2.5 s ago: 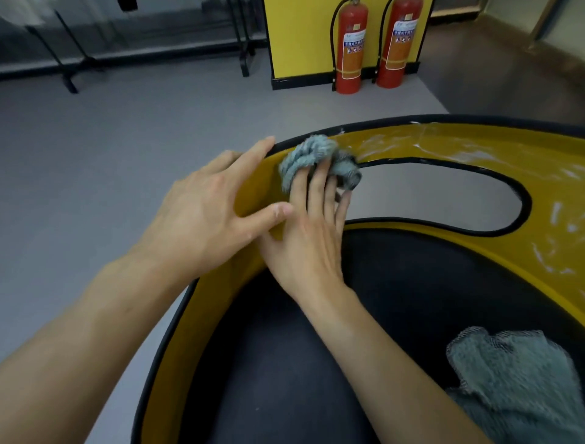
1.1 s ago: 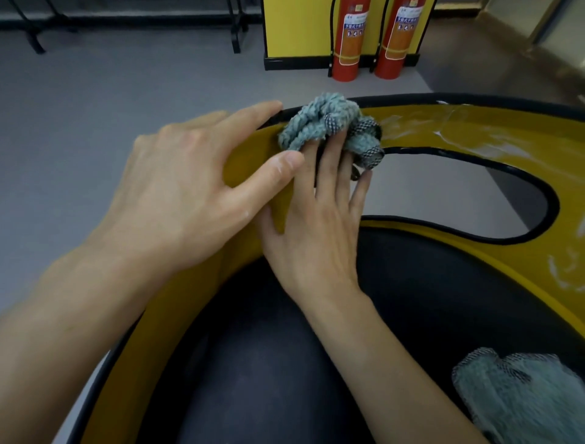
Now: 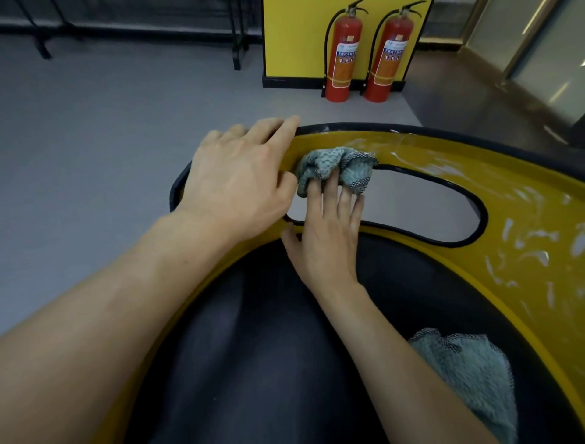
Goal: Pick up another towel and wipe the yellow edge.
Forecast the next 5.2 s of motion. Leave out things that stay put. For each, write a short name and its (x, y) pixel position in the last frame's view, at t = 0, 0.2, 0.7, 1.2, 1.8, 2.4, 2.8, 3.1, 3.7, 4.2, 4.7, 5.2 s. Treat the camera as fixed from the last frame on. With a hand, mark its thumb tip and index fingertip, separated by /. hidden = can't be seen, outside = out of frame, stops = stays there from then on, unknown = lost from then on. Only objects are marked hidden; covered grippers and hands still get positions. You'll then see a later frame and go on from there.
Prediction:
crumpled blue-green towel: (335, 168) (340, 149) (345, 120) (343, 165) (389, 164) (405, 156) (304, 185) (375, 152) (396, 153) (327, 165) (373, 153) (458, 161)
left hand: (285, 162)/(290, 105) (284, 176)/(288, 108) (287, 178)/(289, 110) (282, 177)/(291, 109) (285, 174)/(292, 106) (284, 174)/(291, 107) (282, 175)/(291, 109) (262, 183)/(283, 116) (316, 197)/(297, 111) (347, 187)/(327, 104) (361, 182)/(339, 108) (366, 170)/(340, 107)
right hand: (287, 227)/(316, 178) (291, 206)/(325, 152) (293, 191)/(328, 128) (306, 220)/(326, 174) (347, 215)/(378, 166) (360, 210)/(389, 158) (272, 253)/(283, 202) (340, 214)/(360, 157) (346, 204)/(380, 155) (303, 227)/(307, 182) (303, 196)/(338, 154) (378, 193)/(432, 156)

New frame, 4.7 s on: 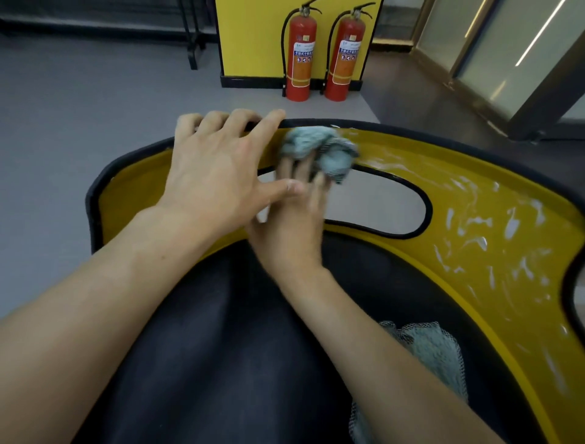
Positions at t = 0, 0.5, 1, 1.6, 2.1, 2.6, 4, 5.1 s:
crumpled blue-green towel: (319, 149) (399, 154) (354, 143) (322, 143) (340, 143) (411, 168) (320, 147) (412, 141)
left hand: (304, 179)/(278, 103) (307, 166)/(278, 102) (303, 164)/(277, 101) (305, 167)/(279, 105) (301, 166)/(277, 106) (302, 161)/(279, 106) (273, 173)/(283, 110) (262, 173)/(284, 111)
right hand: (251, 197)/(285, 151) (326, 190)/(375, 150) (315, 202)/(339, 147) (282, 203)/(306, 142) (270, 184)/(319, 135) (365, 218)/(393, 170) (273, 206)/(294, 150) (354, 191)/(394, 134)

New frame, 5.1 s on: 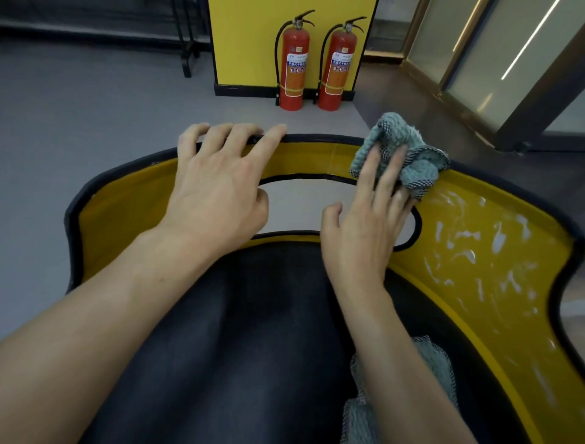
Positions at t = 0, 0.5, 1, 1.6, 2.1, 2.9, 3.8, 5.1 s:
crumpled blue-green towel: (400, 157) (354, 156) (435, 186) (444, 198) (369, 176) (413, 193) (494, 224) (414, 188)
left hand: (250, 187)/(273, 125) (253, 184)/(274, 122) (268, 180)/(279, 114) (330, 178)/(351, 117) (330, 174)/(355, 124) (324, 175)/(357, 125) (327, 173)/(358, 125) (329, 177)/(359, 124)
right hand: (344, 205)/(382, 149) (324, 218)/(338, 156) (369, 235)/(409, 182) (391, 248)/(421, 192) (323, 231)/(348, 176) (358, 241)/(389, 186) (414, 261)/(468, 214) (358, 239)/(390, 185)

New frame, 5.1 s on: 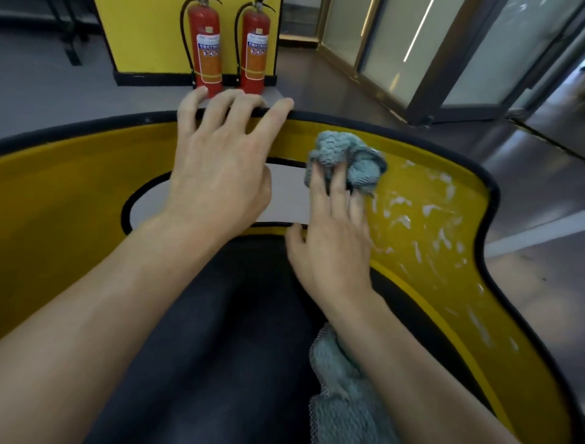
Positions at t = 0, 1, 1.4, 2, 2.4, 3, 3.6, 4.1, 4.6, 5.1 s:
crumpled blue-green towel: (346, 160) (411, 182) (426, 176) (429, 183) (434, 197) (420, 200) (432, 174) (408, 181) (383, 179) (374, 213)
left hand: (254, 158)/(277, 93) (307, 180)/(333, 97) (359, 259)/(396, 200) (447, 244)/(449, 193) (452, 257)/(446, 186) (457, 249)/(436, 188) (479, 223)/(454, 161) (448, 226)/(425, 169) (437, 223)/(410, 170) (419, 246)/(387, 199)
right hand: (298, 223)/(321, 160) (376, 228)/(389, 172) (429, 238)/(398, 171) (490, 298)/(494, 233) (486, 287)/(505, 222) (468, 317)/(504, 232) (466, 319)/(497, 239) (473, 323)/(501, 240) stops

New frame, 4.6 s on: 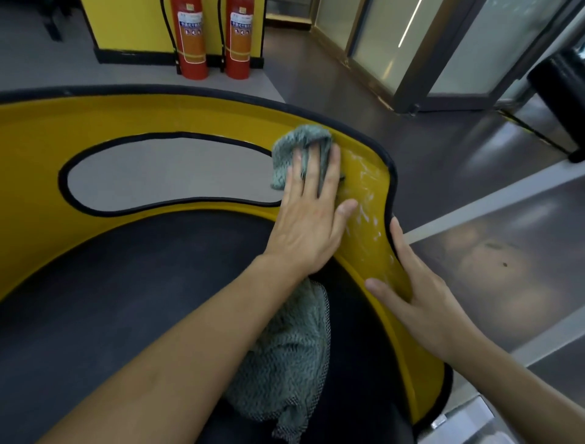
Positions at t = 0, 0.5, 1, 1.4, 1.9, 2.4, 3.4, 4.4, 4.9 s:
crumpled blue-green towel: (303, 157) (302, 189) (310, 208) (318, 212) (330, 172) (325, 176) (307, 208) (347, 207) (353, 183)
left hand: (350, 198)/(328, 149) (339, 220)/(315, 177) (336, 245)/(323, 201) (346, 245)/(334, 203) (368, 213)/(355, 167) (372, 216)/(351, 168) (339, 237)/(324, 199) (372, 249)/(371, 208) (385, 230)/(377, 177)
right hand: (368, 280)/(398, 214) (367, 281)/(398, 214) (365, 283)/(399, 213) (366, 282)/(399, 213) (365, 283)/(399, 213) (368, 281)/(398, 213) (368, 280)/(398, 213) (366, 283)/(397, 214) (386, 269)/(397, 218)

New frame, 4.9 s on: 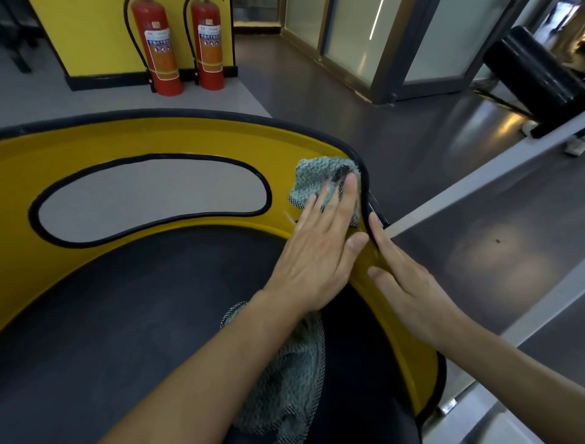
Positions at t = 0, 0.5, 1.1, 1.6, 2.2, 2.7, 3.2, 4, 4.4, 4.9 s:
crumpled blue-green towel: (324, 185) (292, 190) (279, 216) (281, 221) (274, 219) (295, 201) (297, 199) (295, 236) (299, 215) (309, 238)
left hand: (362, 227)/(348, 176) (336, 220)/(313, 176) (318, 238)/(296, 202) (318, 236)/(294, 206) (314, 231)/(289, 205) (341, 230)/(319, 187) (350, 219)/(325, 183) (324, 262)/(308, 227) (330, 255)/(318, 213) (344, 273)/(334, 233)

